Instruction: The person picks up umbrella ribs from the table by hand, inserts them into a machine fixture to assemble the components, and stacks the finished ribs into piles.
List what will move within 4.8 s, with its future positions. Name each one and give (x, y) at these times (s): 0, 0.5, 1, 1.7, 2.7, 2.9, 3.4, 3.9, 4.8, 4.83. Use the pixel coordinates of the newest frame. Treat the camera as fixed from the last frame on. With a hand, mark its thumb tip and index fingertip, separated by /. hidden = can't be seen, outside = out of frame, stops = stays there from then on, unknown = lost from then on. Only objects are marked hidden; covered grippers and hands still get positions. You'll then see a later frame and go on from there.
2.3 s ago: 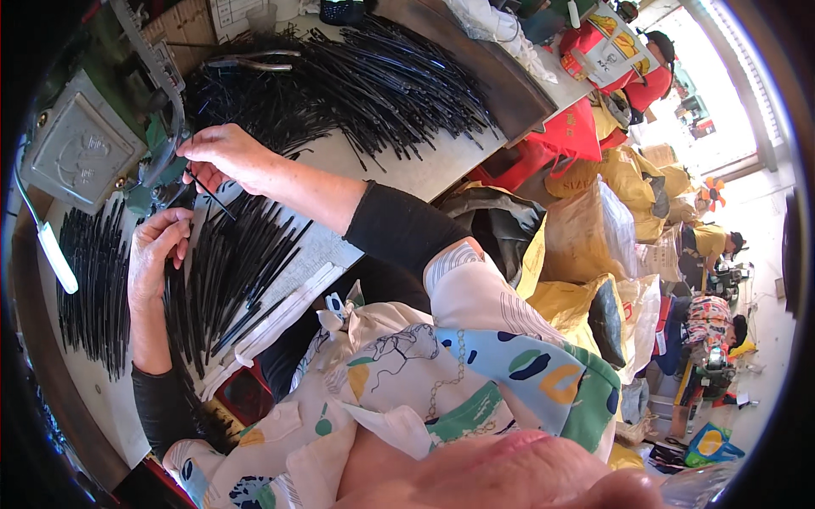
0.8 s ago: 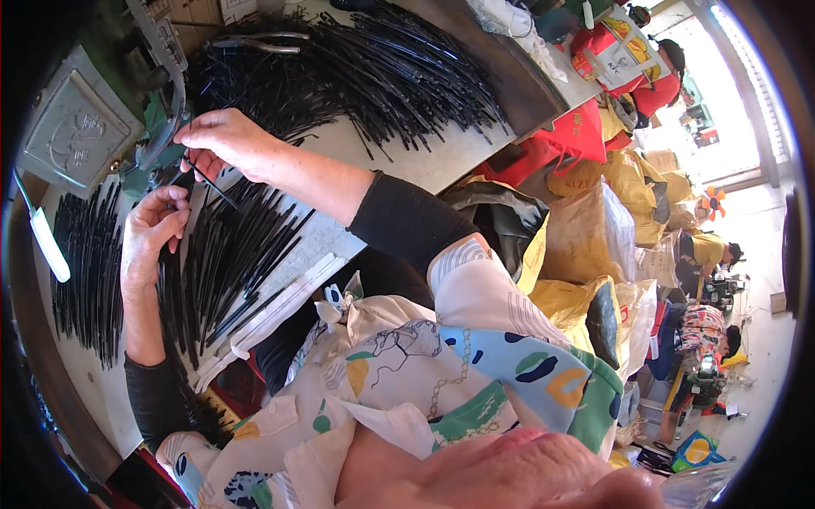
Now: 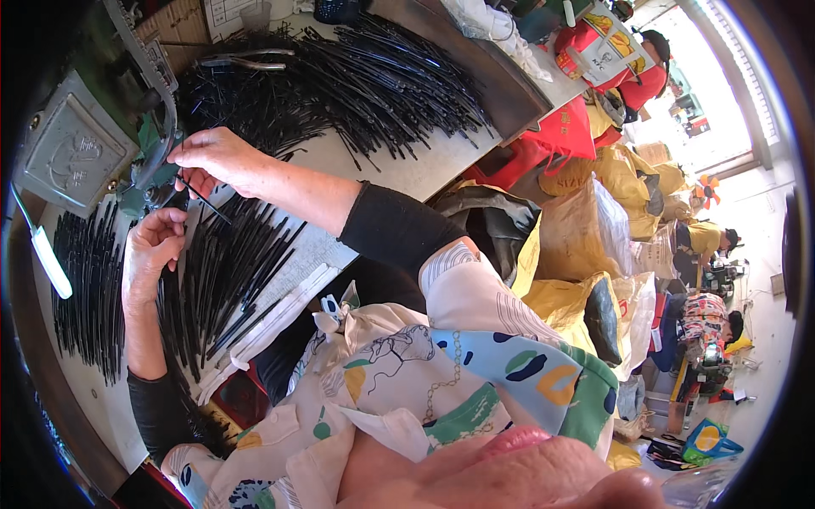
left hand: (179, 239)/(181, 218) (179, 231)/(181, 214) (176, 224)/(178, 215) (172, 222)/(177, 218) (178, 236)/(176, 222) (180, 241)/(179, 224) (175, 240)/(179, 221) (179, 225)/(178, 221) stops
right hand: (176, 157)/(173, 166) (178, 155)/(172, 166) (174, 158)/(170, 169) (167, 172)/(166, 183) (170, 181)/(166, 190) stops

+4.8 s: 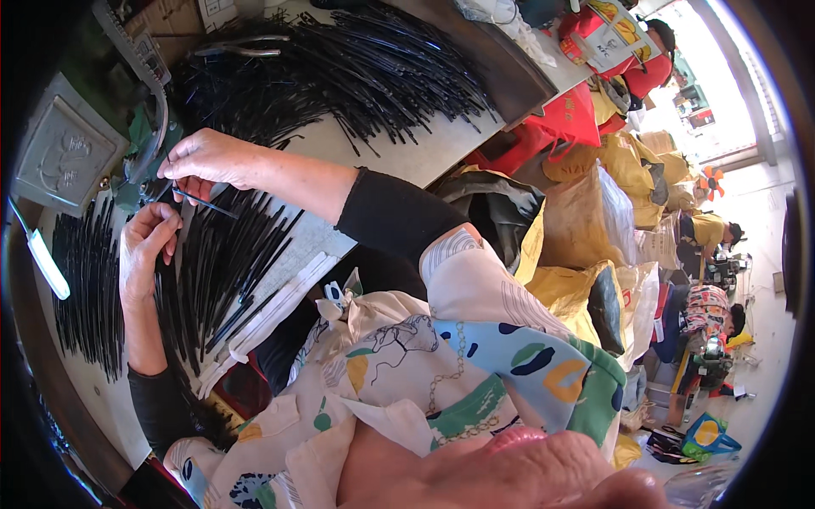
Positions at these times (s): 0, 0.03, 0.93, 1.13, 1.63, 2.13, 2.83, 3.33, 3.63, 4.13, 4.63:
short black umbrella rib: (205, 204) (205, 202) (206, 203) (206, 203) (205, 204) (213, 188) (226, 165) (227, 170) (229, 171) stops
long black umbrella rib: (163, 280) (162, 279) (164, 279) (164, 280) (161, 281) (146, 294) (156, 321) hidden hidden hidden hidden
left hand: (171, 218)/(172, 218) (172, 219)/(172, 219) (177, 227)/(175, 215) (175, 227)/(175, 214) (174, 219)/(174, 208) (158, 228)/(156, 222) (121, 273)/(119, 268) (139, 287)/(137, 292) (118, 292)/(119, 288) (69, 335)/(63, 342) (58, 306)/(56, 315)

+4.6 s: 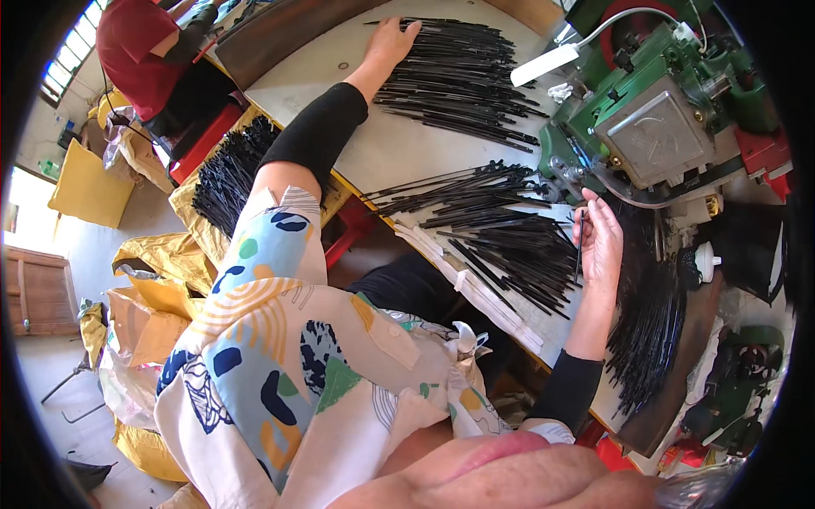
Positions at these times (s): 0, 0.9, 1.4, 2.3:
short black umbrella rib: (579, 246) (565, 240) (557, 237) (553, 230)
left hand: (416, 24)/(399, 18) (413, 16)/(409, 7) (422, 21)/(421, 20) (504, 121)/(501, 113)
right hand: (595, 202)/(584, 194) (584, 206)/(573, 195) (584, 197)/(570, 190) (580, 192)/(567, 185)

